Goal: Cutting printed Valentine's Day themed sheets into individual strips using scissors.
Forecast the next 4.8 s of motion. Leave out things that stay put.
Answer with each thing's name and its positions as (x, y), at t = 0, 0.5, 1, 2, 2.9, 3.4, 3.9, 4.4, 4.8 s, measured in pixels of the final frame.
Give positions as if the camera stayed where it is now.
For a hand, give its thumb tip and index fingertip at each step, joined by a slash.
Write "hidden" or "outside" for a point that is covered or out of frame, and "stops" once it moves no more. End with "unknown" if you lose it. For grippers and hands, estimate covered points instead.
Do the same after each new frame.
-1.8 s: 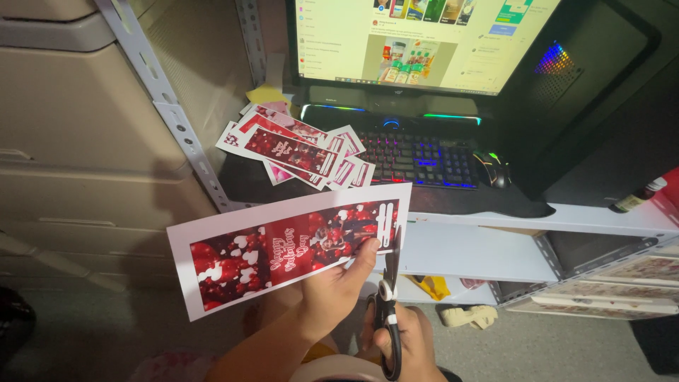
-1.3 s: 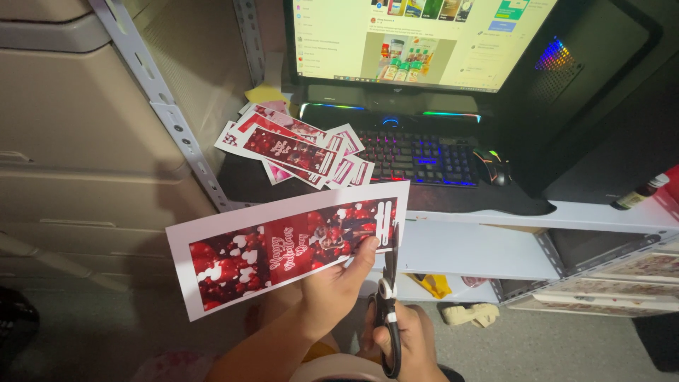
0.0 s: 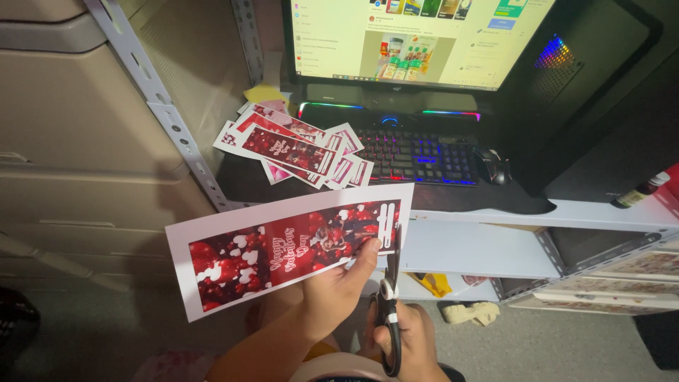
red Valentine's Day printed sheet: (294, 249) (294, 249) (300, 260) (306, 253) (305, 258) (306, 258) (313, 264) (316, 259) (321, 148)
left hand: (378, 243)/(362, 220) (378, 244)/(363, 222) (382, 256)/(371, 239) (383, 256)/(370, 239) (382, 255)/(371, 238) (383, 256)/(372, 239) (388, 267)/(370, 243) (386, 266)/(375, 252) (341, 222)/(277, 173)

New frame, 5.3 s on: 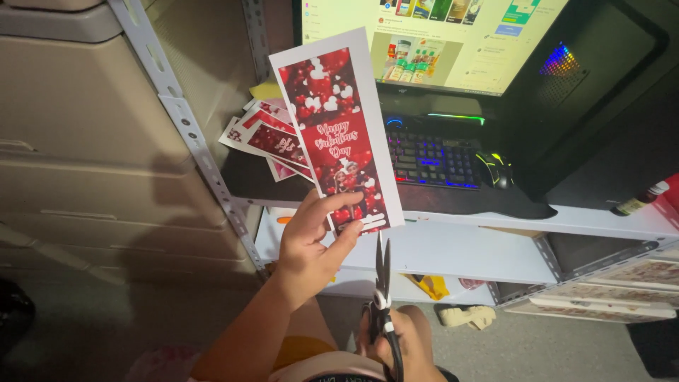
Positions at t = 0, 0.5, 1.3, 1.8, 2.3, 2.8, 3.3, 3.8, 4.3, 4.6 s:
red Valentine's Day printed sheet: (337, 140) (365, 152) (381, 161) (382, 163) (383, 163) (387, 164) (389, 167) stops
black-handled scissors: (382, 303) (389, 302) (390, 299) (392, 299) stops
left hand: (357, 224)/(358, 199) (356, 226)/(373, 207) (370, 246)/(379, 215) (371, 247)/(380, 216) (372, 248)/(380, 217) (374, 248)/(383, 219) stops
right hand: (380, 338)/(363, 344) (386, 330)/(362, 350) (387, 333)/(368, 345) (390, 334)/(368, 336) (392, 336)/(368, 333) (392, 335)/(371, 337) (392, 333)/(368, 330) stops

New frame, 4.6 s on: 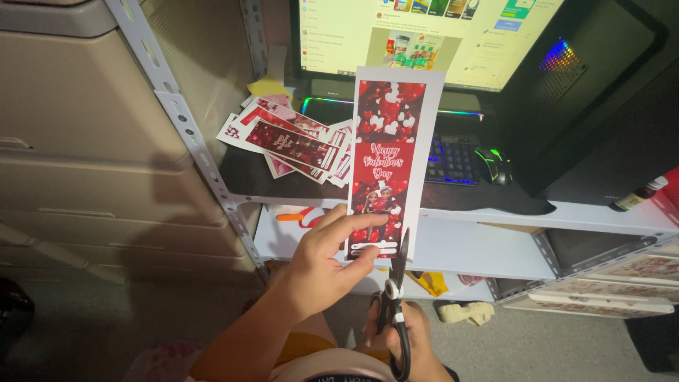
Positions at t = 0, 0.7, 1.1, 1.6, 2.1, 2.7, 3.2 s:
right hand: (391, 331)/(370, 322) (393, 326)/(369, 322) (391, 321)/(368, 329) (393, 326)/(370, 327) (393, 330)/(372, 337) (390, 329)/(373, 336) (387, 321)/(372, 343)

